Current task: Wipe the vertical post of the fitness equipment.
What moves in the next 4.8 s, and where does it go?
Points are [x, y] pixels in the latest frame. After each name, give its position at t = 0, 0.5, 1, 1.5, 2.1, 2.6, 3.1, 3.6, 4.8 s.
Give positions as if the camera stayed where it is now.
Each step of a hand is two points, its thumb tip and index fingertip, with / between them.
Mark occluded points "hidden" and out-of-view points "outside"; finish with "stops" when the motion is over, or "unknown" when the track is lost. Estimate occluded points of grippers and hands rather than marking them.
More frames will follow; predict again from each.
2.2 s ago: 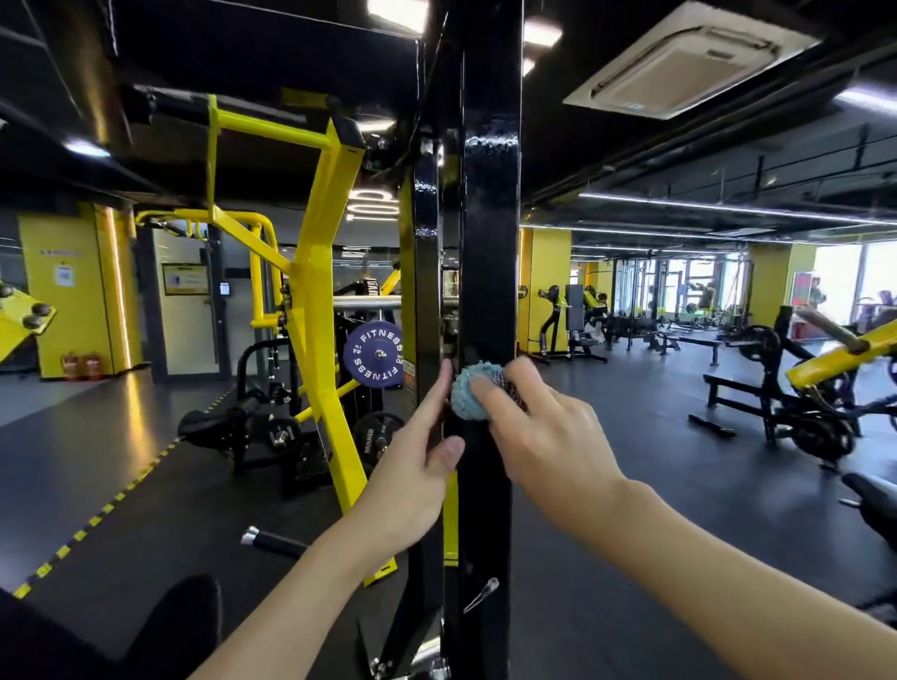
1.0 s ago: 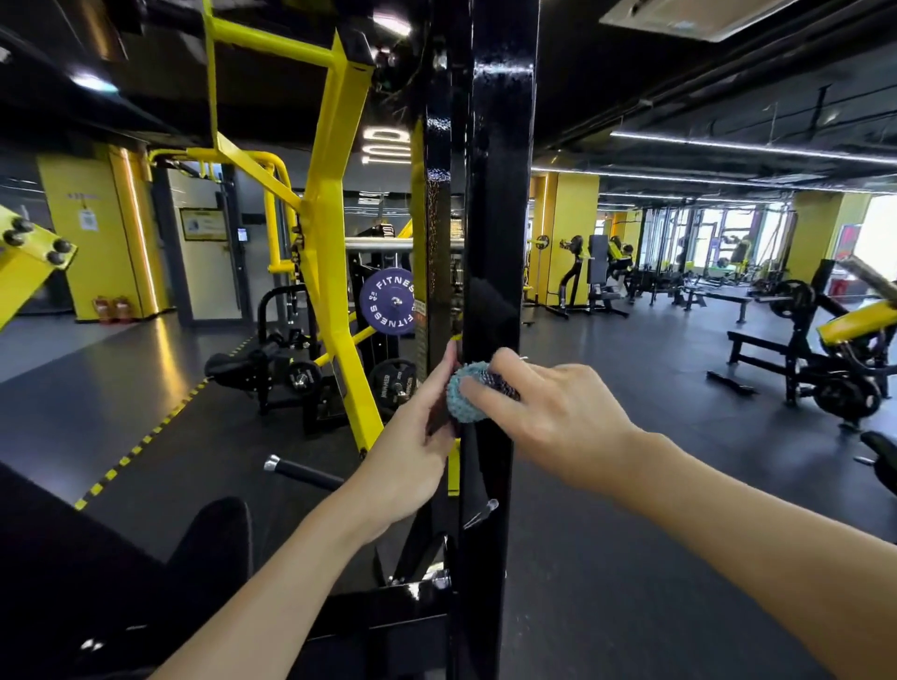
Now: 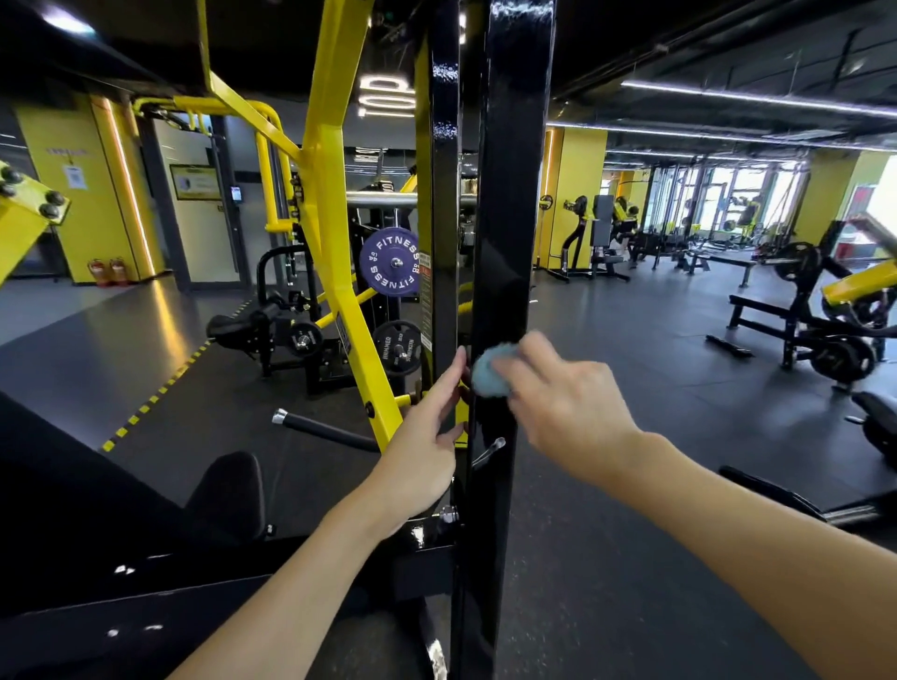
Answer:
small blue-green cleaning cloth: [495, 372] [502, 390] [500, 434] [480, 446] [475, 421] [492, 509] [510, 480] [490, 467] [478, 523]
left hand: [443, 447]/[465, 348] [444, 479]/[470, 384] [459, 501]/[451, 424] [489, 547]/[455, 453] [493, 535]/[459, 462] [486, 552]/[459, 483] [484, 556]/[458, 486] [483, 556]/[461, 489] [472, 575]/[455, 515]
right hand: [522, 383]/[506, 369] [526, 414]/[510, 377] [533, 458]/[506, 424] [512, 462]/[490, 434] [498, 439]/[484, 417] [501, 519]/[490, 494] [523, 479]/[530, 478] [480, 487]/[485, 458] [496, 529]/[482, 518]

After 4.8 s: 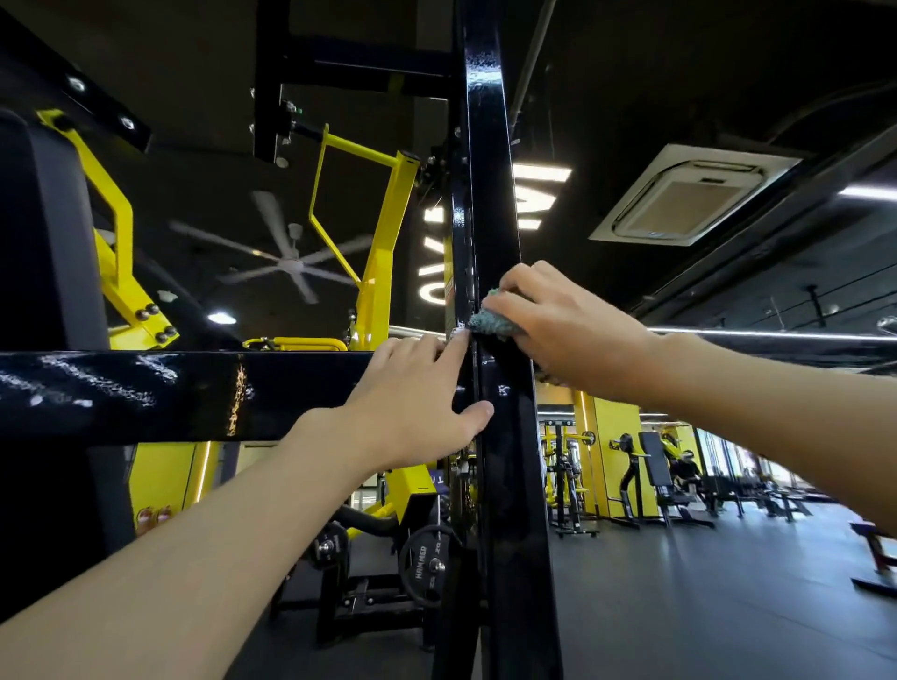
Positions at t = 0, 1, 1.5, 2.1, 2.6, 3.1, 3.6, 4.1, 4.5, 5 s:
small blue-green cleaning cloth: [492, 320] [489, 367] [499, 424] [501, 465] [503, 542] [503, 535] [518, 557] [516, 604] outside outside
left hand: [492, 394]/[465, 321] [489, 406]/[464, 330] [467, 430]/[464, 358] [488, 498]/[490, 474] [515, 544]/[488, 477] [511, 565]/[476, 472] [505, 586]/[477, 488] [485, 601]/[489, 531] [475, 594]/[495, 559] [456, 622]/[493, 580]
right hand: [516, 336]/[495, 303] [503, 396]/[489, 374] [515, 441]/[484, 412] [520, 489]/[505, 432] [536, 529]/[506, 510] [544, 538]/[509, 507] [558, 588]/[533, 552] [553, 621]/[524, 597] outside outside

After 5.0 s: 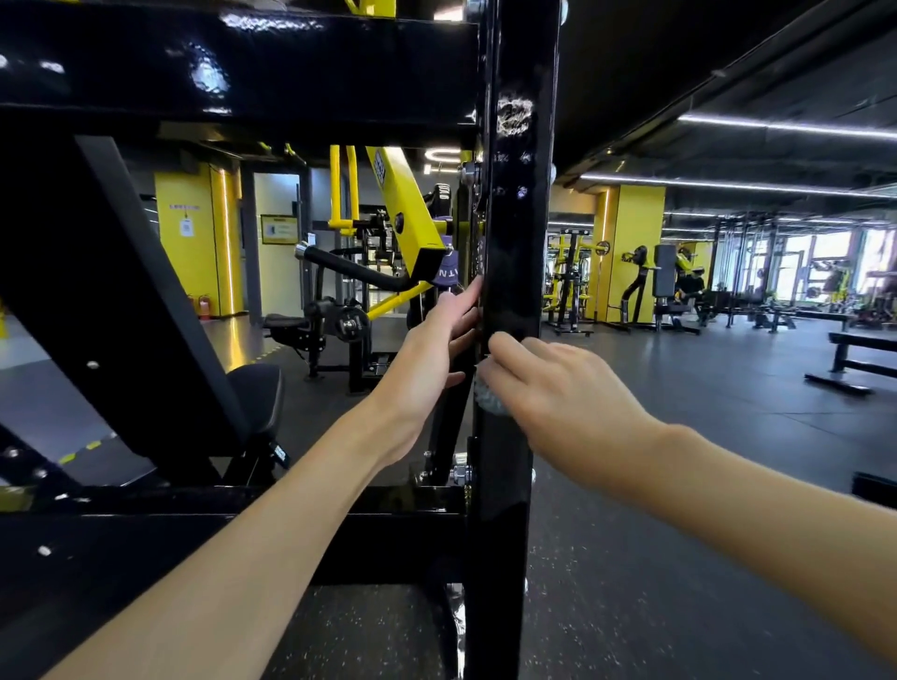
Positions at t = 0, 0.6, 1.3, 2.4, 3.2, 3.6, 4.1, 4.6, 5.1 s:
small blue-green cleaning cloth: [489, 390] [502, 361] [561, 416] [509, 398] [494, 466] [490, 489] [499, 562] [491, 610] [487, 669]
left hand: [454, 289]/[490, 268] [464, 288]/[506, 279] [547, 408]/[549, 388] [467, 384]/[503, 374] [466, 481]/[478, 432] [484, 567]/[470, 455] [460, 609]/[467, 523] [446, 653]/[474, 616] [450, 663]/[474, 621]
right hand: [529, 379]/[502, 375] [534, 368]/[512, 362] [554, 389]/[551, 381] [538, 403]/[518, 366] [521, 480]/[500, 460] [521, 501]/[498, 486] [524, 560]/[507, 541] [518, 621]/[500, 595] [511, 679]/[494, 660]

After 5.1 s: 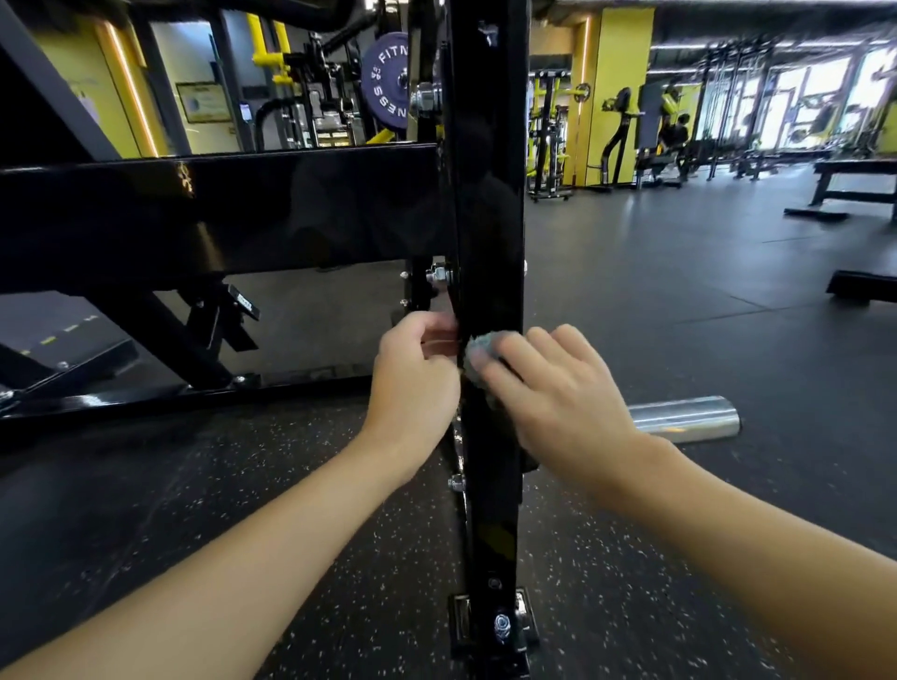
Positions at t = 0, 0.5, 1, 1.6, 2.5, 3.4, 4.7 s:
small blue-green cleaning cloth: [484, 356] [491, 407] [488, 401] [480, 466] [493, 547] [528, 574] [460, 561]
left hand: [439, 364]/[464, 319] [435, 381]/[465, 333] [428, 440]/[465, 404] [431, 476]/[467, 444] [431, 534]/[468, 495] [452, 628]/[462, 617] [456, 557]/[469, 577]
right hand: [512, 354]/[491, 352] [517, 411]/[494, 409] [519, 404]/[502, 409] [504, 473]/[491, 481] [514, 566]/[506, 571] [553, 623]/[525, 597] [493, 627]/[502, 623]

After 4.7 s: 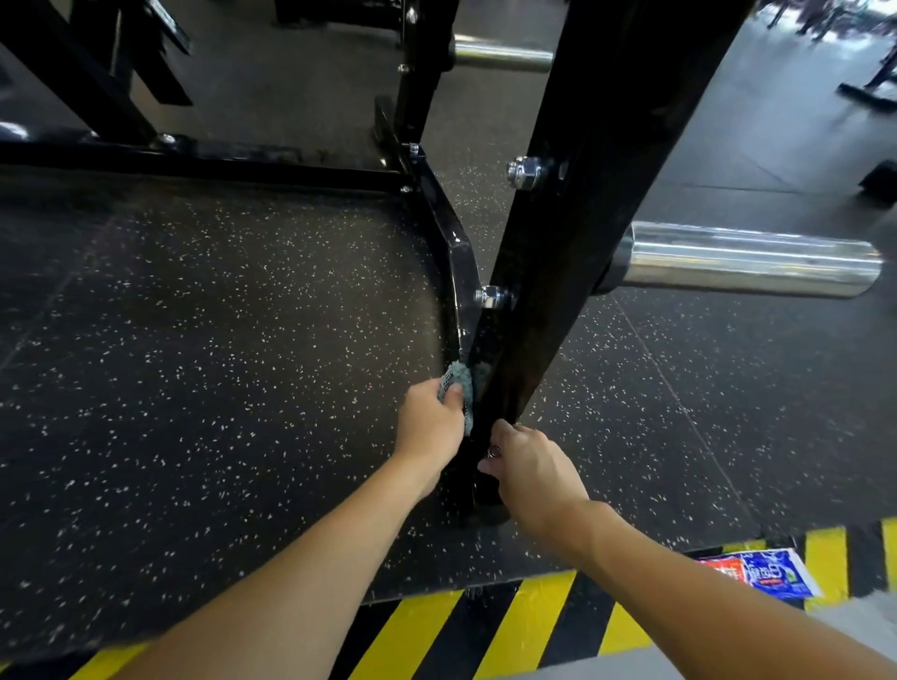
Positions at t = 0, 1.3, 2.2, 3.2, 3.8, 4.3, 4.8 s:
small blue-green cleaning cloth: [457, 388] [479, 325] [498, 231] [561, 14] hidden hidden hidden
left hand: [453, 383]/[465, 405] [471, 323]/[489, 321] [497, 233]/[522, 220] outside unknown
right hand: [485, 455]/[497, 452] [496, 385]/[501, 405] [543, 253]/[563, 265] [621, 92]/[692, 50] outside unknown

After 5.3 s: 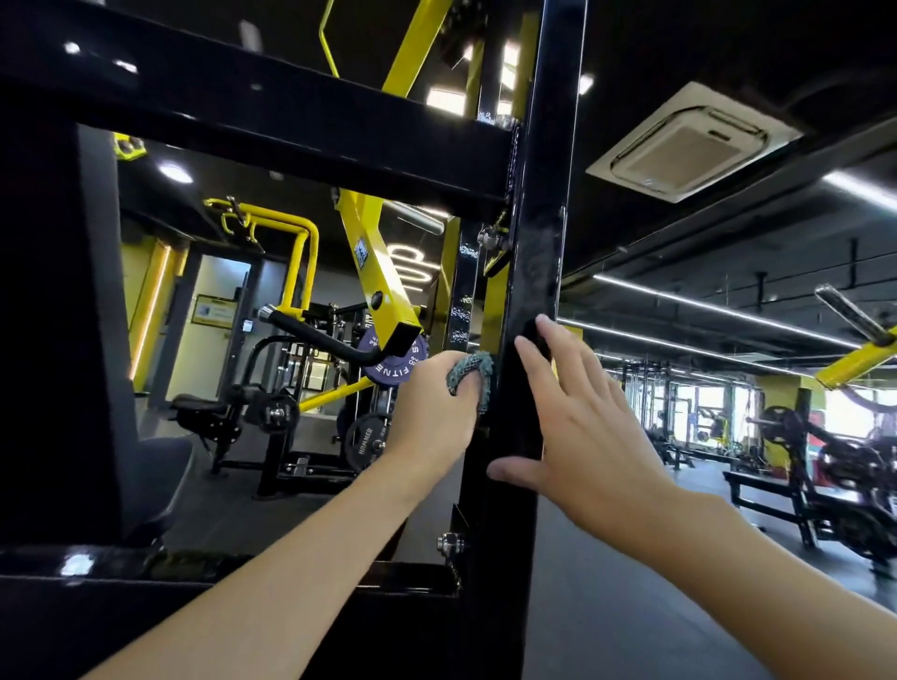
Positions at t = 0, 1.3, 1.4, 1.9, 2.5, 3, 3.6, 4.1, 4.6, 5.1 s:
small blue-green cleaning cloth: [472, 377] [471, 298] [475, 274] [501, 67] [509, 78] [509, 81] [513, 43] [514, 27] outside outside
left hand: [472, 366]/[490, 369] [476, 296]/[487, 301] [479, 268]/[489, 278] [506, 60]/[504, 54] [511, 85]/[530, 73] [513, 74]/[520, 85] [520, 33]/[527, 46] [520, 21]/[529, 28] outside outside
right hand: [474, 466]/[512, 327] [480, 444]/[507, 331] [484, 384]/[507, 301] [536, 91]/[546, 34] [551, 22]/outside outside outside outside outside outside

